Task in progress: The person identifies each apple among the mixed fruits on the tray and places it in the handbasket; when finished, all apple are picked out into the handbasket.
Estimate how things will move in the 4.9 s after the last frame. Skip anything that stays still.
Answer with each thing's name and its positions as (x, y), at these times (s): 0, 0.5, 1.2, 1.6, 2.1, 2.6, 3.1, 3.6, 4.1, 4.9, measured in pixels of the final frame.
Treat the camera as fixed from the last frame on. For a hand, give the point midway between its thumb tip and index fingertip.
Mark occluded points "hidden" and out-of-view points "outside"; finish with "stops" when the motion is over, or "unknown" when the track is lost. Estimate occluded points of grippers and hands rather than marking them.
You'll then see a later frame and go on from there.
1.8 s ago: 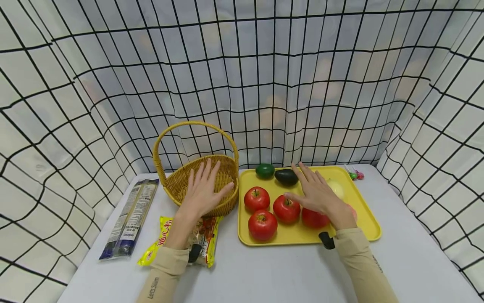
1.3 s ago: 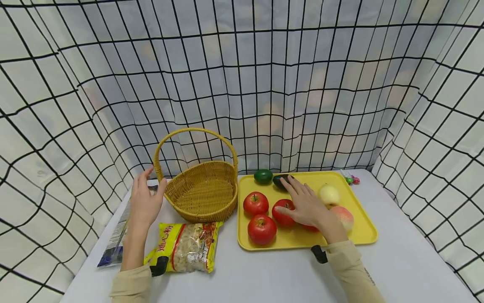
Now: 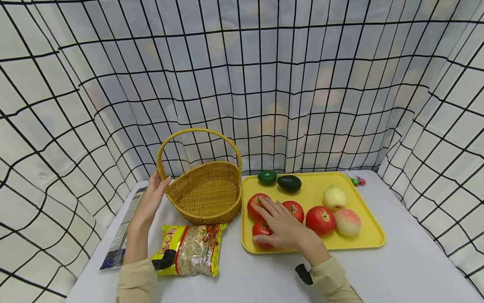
red apple: (264, 234) (264, 234) (264, 234) (267, 236) (268, 235) (266, 234) (242, 215) (207, 189) (193, 193) (194, 196)
right hand: (244, 221) (244, 228) (249, 236) (252, 238) (253, 238) (250, 236) (227, 214) (192, 189) (176, 195) (182, 196)

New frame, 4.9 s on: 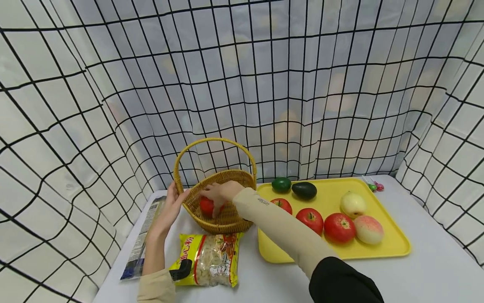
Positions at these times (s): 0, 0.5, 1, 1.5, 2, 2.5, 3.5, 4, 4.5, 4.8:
red apple: (280, 209) (280, 209) (280, 209) (278, 212) (280, 218) (280, 222) (275, 220) (244, 204) (222, 182) (222, 183)
right hand: (198, 204) (239, 198) (257, 205) (260, 211) (262, 220) (263, 225) (257, 220) (228, 203) (207, 181) (207, 180)

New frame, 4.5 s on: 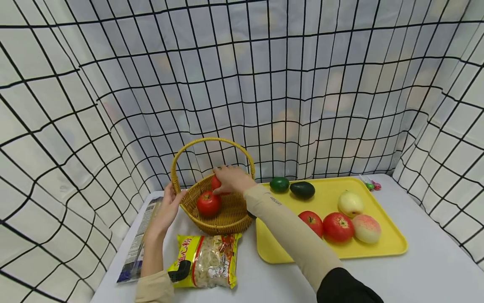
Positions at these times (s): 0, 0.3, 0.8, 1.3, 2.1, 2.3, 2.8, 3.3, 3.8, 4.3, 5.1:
red apple: (220, 183) (220, 183) (219, 190) stops
red apple: (310, 225) (310, 225) (310, 225) (310, 225) (310, 225) (310, 225) (310, 225) (309, 228) (309, 234) (297, 234) (243, 200)
right hand: (205, 181) (205, 180) (203, 183) (206, 185) (264, 202) (276, 208) (279, 218) (284, 231) (286, 240) (273, 236) (224, 206)

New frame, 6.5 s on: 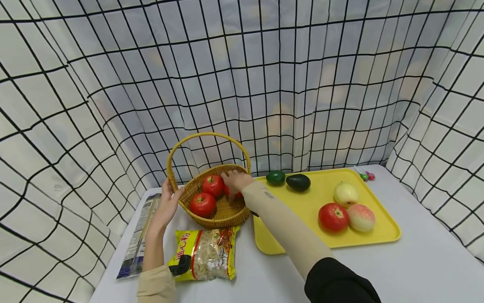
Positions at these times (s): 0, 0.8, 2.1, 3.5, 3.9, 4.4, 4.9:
red apple: (333, 217) (333, 217) (331, 219) (330, 226) (326, 224) (293, 210) (239, 197)
right hand: (216, 187) (244, 185) (308, 216) (309, 226) (305, 221) (273, 211) (222, 196)

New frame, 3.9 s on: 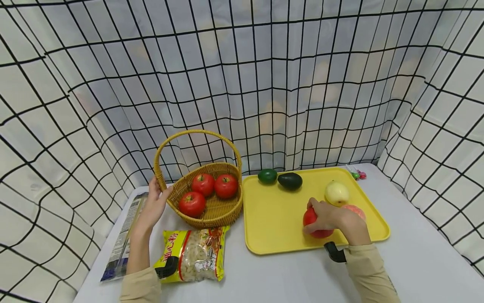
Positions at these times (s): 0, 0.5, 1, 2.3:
red apple: (317, 223) (284, 209) (228, 197) (222, 181)
right hand: (296, 220) (264, 210) (212, 195) (208, 181)

